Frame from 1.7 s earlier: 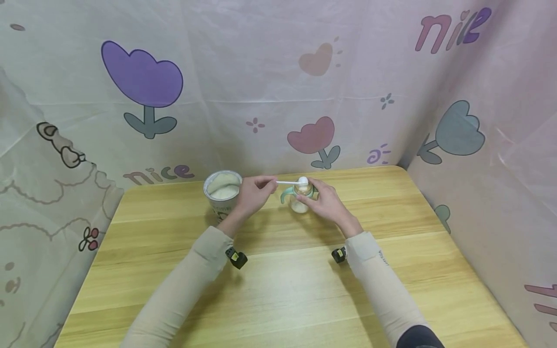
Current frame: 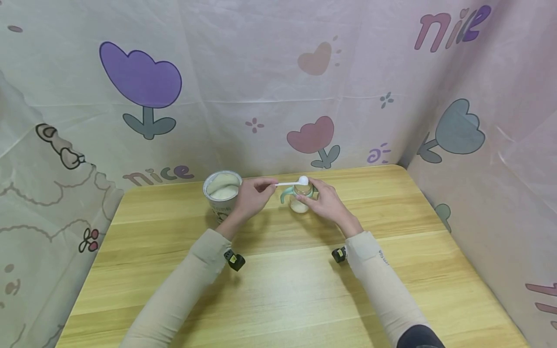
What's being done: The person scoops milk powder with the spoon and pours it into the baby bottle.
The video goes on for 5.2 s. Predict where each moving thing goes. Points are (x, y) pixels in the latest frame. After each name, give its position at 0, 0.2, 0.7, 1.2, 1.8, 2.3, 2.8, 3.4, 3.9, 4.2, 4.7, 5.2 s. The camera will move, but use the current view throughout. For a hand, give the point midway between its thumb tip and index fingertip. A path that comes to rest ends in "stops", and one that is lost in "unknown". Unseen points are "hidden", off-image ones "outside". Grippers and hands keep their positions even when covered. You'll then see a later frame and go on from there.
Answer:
white plastic measuring spoon: (292, 183) (293, 183) (292, 181) (291, 182) (277, 174) (260, 173) (242, 173) (224, 177) (214, 181) (211, 184) (212, 185) (216, 187)
left hand: (271, 184) (271, 184) (269, 181) (268, 178) (252, 168) (235, 166) (214, 168) (194, 174) (183, 178) (181, 181) (186, 183) (197, 187)
right hand: (296, 187) (296, 187) (296, 187) (296, 187) (292, 183) (283, 182) (273, 179) (257, 180) (239, 184) (232, 188) (227, 190) (226, 190)

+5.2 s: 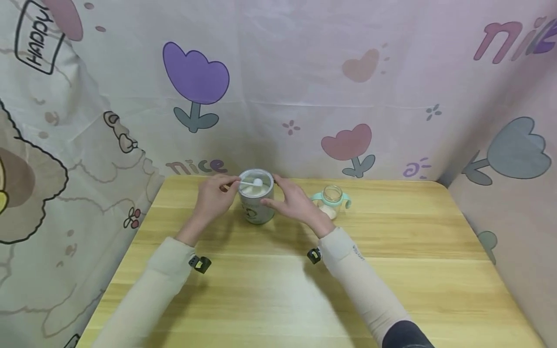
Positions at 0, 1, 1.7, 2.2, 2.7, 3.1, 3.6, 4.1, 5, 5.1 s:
left hand: (232, 182) (238, 184) (237, 184) (239, 186) (239, 187) (234, 179) (226, 176) (236, 182) (241, 188) (242, 189)

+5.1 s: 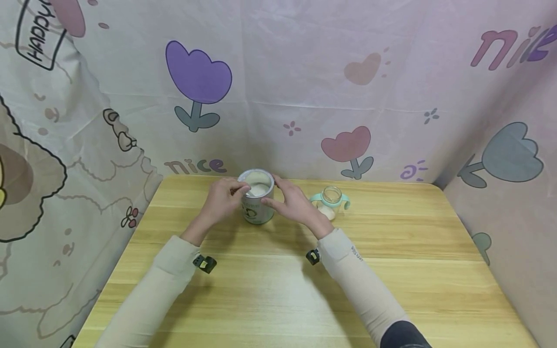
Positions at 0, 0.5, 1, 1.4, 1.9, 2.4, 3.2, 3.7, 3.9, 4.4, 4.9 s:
white plastic measuring spoon: (252, 193) (251, 192) (248, 188) (249, 186) (245, 181) (254, 175) (282, 173) (296, 173) (304, 176) (317, 181) (320, 183)
left hand: (243, 189) (242, 187) (231, 179) (224, 178) (217, 174) (227, 168) (257, 164) (273, 164) (281, 166) (295, 170) (299, 172)
right hand: (259, 186) (259, 186) (259, 187) (259, 187) (260, 186) (274, 181) (306, 179) (319, 183) (321, 185) (324, 189) (325, 192)

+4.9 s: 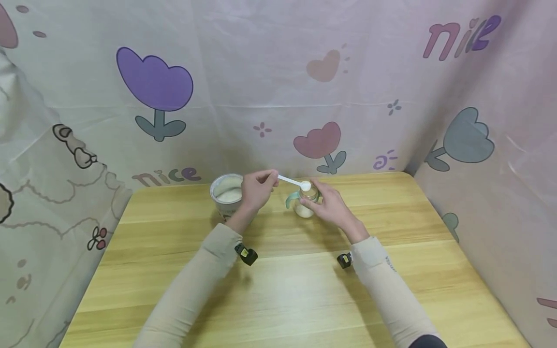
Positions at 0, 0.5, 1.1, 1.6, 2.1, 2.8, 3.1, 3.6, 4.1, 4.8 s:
white plastic measuring spoon: (294, 182) (298, 183) (298, 186) (298, 186) (298, 187) (299, 188) (299, 188) (299, 186) (295, 180) (279, 176)
left hand: (272, 173) (276, 176) (277, 181) (278, 182) (278, 184) (277, 187) (277, 187) (278, 185) (273, 178) (255, 172)

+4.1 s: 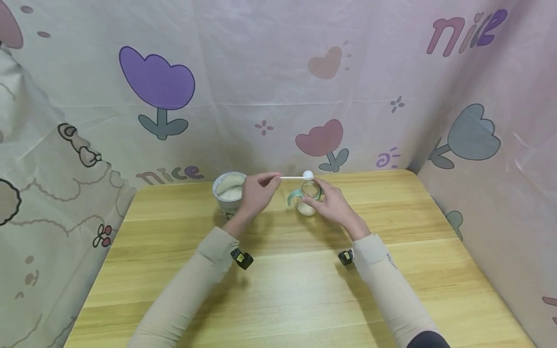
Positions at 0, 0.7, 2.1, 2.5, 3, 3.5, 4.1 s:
white plastic measuring spoon: (297, 178) (281, 174) (233, 178) (226, 182) (219, 186) (220, 188) (225, 188)
left hand: (275, 177) (257, 170) (206, 176) (197, 179) (191, 182) (195, 183) (208, 185)
right hand: (302, 188) (295, 184) (252, 184) (242, 187) (237, 188) stops

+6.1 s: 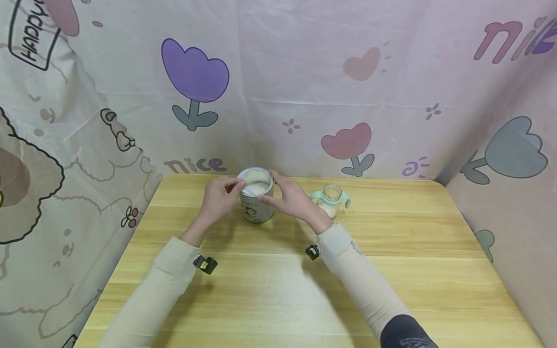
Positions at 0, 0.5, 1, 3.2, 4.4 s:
white plastic measuring spoon: (249, 191) (246, 188) (247, 186) (247, 187) (245, 177)
left hand: (238, 184) (230, 177) (226, 176) (230, 178) (218, 170)

